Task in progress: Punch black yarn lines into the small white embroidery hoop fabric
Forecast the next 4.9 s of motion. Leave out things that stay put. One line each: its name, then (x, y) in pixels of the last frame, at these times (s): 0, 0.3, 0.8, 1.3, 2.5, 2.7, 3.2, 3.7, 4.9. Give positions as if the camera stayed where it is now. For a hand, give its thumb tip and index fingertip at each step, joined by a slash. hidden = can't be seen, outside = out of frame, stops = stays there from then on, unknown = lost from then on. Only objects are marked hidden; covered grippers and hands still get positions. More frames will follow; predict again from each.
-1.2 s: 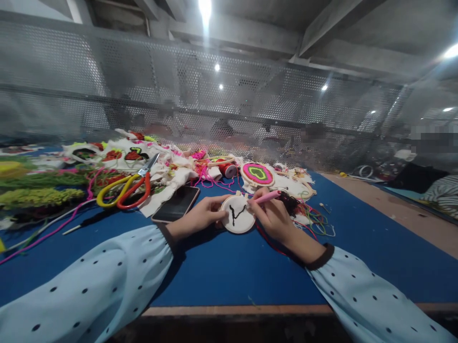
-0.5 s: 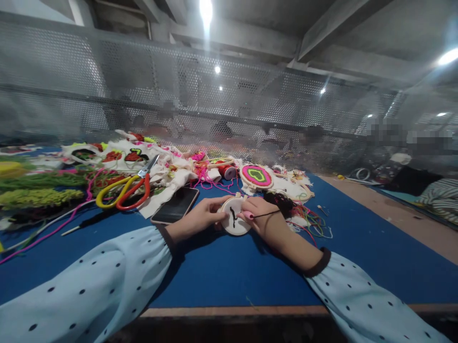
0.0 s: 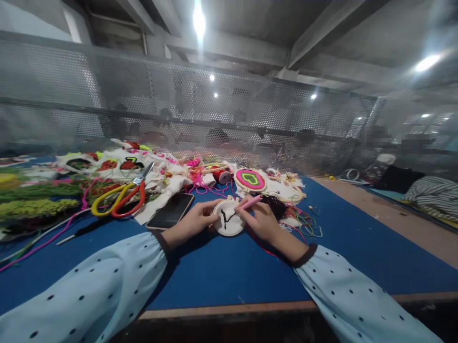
pink punch needle: (249, 203) (254, 205) (256, 202) (252, 206) (240, 222) (254, 204) (243, 218) (252, 203) (239, 203)
left hand: (224, 219)/(230, 202) (223, 219)/(230, 203) (223, 220)/(232, 204) (223, 220)/(232, 202) (224, 221)/(233, 202) (225, 220)/(232, 204) (226, 220)/(233, 203) (226, 220)/(233, 203) (228, 231)/(228, 207)
right hand: (237, 210)/(238, 212) (240, 210)/(242, 214) (242, 208)/(242, 211) (236, 214)/(238, 215) (234, 220)/(236, 222) (241, 210)/(242, 216) (235, 221)/(237, 221) (241, 211)/(243, 215) (237, 214)/(237, 211)

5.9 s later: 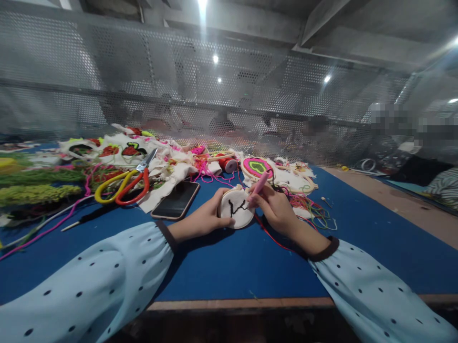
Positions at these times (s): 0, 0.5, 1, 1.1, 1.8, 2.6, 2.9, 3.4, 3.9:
pink punch needle: (258, 187) (259, 187) (256, 189) (254, 192) (255, 188) (251, 195) (250, 196) (257, 191) (260, 189)
right hand: (254, 195)/(250, 193) (253, 196)/(248, 192) (249, 199)/(247, 197) (247, 201)/(245, 198) (250, 199)/(248, 194) (246, 203)/(243, 201) (244, 205)/(242, 203) (250, 199)/(247, 198) (253, 197)/(248, 195)

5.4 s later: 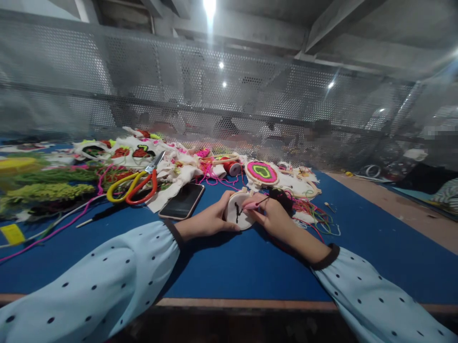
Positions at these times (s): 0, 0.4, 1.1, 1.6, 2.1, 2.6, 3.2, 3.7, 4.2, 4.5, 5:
pink punch needle: (251, 206) (259, 201) (255, 213) (259, 219) (262, 221) (262, 221) (256, 223) (257, 227) (264, 228) (257, 227) (264, 226)
left hand: (241, 230)/(244, 198) (239, 224)/(239, 197) (234, 204)/(233, 200) (234, 204)/(231, 200) (234, 204)/(230, 200) (235, 203)/(231, 199) (239, 208)/(244, 196) (232, 205)/(234, 198) (232, 205)/(234, 197) (235, 211)/(240, 195) (226, 208)/(232, 192)
right hand: (246, 210)/(243, 210) (248, 208)/(245, 205) (245, 215)/(240, 214) (249, 218)/(246, 214) (250, 219)/(249, 218) (249, 220)/(248, 219) (245, 217)/(240, 217) (247, 224)/(241, 224) (250, 225)/(248, 228) (246, 225)/(242, 225) (252, 226)/(251, 229)

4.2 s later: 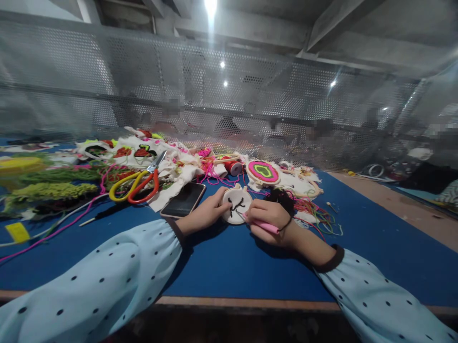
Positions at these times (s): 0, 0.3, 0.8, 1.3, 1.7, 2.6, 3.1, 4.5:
pink punch needle: (266, 227) (259, 226) (266, 225) (262, 228) (266, 224) (259, 224) (254, 201) (262, 198)
left hand: (234, 204)/(235, 196) (237, 210)/(241, 194) (228, 207)/(234, 191) (232, 209)/(240, 189) (229, 207)/(234, 191) (234, 208)/(239, 192) (239, 207)/(238, 195) (242, 210)/(243, 202)
right hand: (252, 224)/(250, 227) (248, 224)/(244, 224) (254, 225)/(252, 228) (249, 227)/(247, 229) (253, 225)/(251, 229) (249, 224)/(245, 223) (250, 208)/(246, 208) (253, 208)/(251, 208)

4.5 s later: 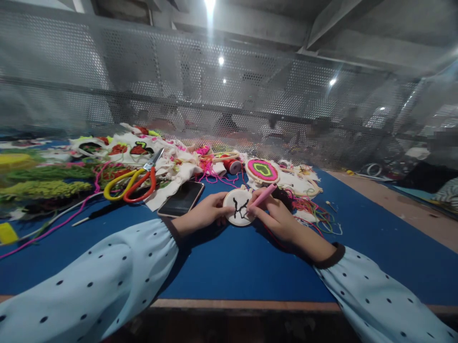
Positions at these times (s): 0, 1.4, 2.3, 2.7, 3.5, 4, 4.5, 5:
pink punch needle: (261, 197) (252, 208) (260, 196) (265, 194) (260, 193) (258, 193) (258, 195) (256, 196)
left hand: (241, 210)/(241, 201) (240, 208)/(246, 196) (241, 211)/(244, 202) (242, 211)/(244, 203) (238, 206)/(234, 196) (289, 178)/(288, 177) (287, 166)/(302, 166) (282, 154)/(290, 152)
right hand: (252, 208)/(251, 207) (245, 217)/(244, 214) (250, 207)/(249, 203) (254, 205)/(253, 205) (250, 205)/(251, 203) (248, 202)/(250, 201) (247, 205)/(250, 205) (247, 209)/(249, 207)

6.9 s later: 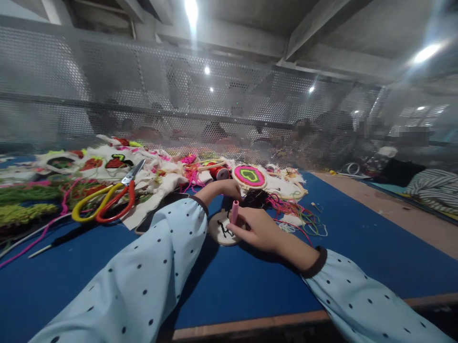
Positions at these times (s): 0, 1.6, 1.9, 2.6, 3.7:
small white embroidery hoop: (225, 229) (225, 229) (225, 229) (228, 230) (226, 217)
pink punch needle: (234, 213) (235, 217) (234, 216) (239, 207) (251, 211)
black yarn bundle: (253, 200) (244, 197) (244, 196) (249, 198) (249, 198)
left hand: (243, 201)/(242, 201) (204, 161)/(200, 160) (247, 143)/(246, 147) (219, 222)/(218, 216) (223, 235)/(230, 197)
right hand: (230, 227)/(233, 224) (229, 228)/(235, 228) (229, 228)/(233, 225) (232, 222)/(233, 222) (237, 220)/(240, 223)

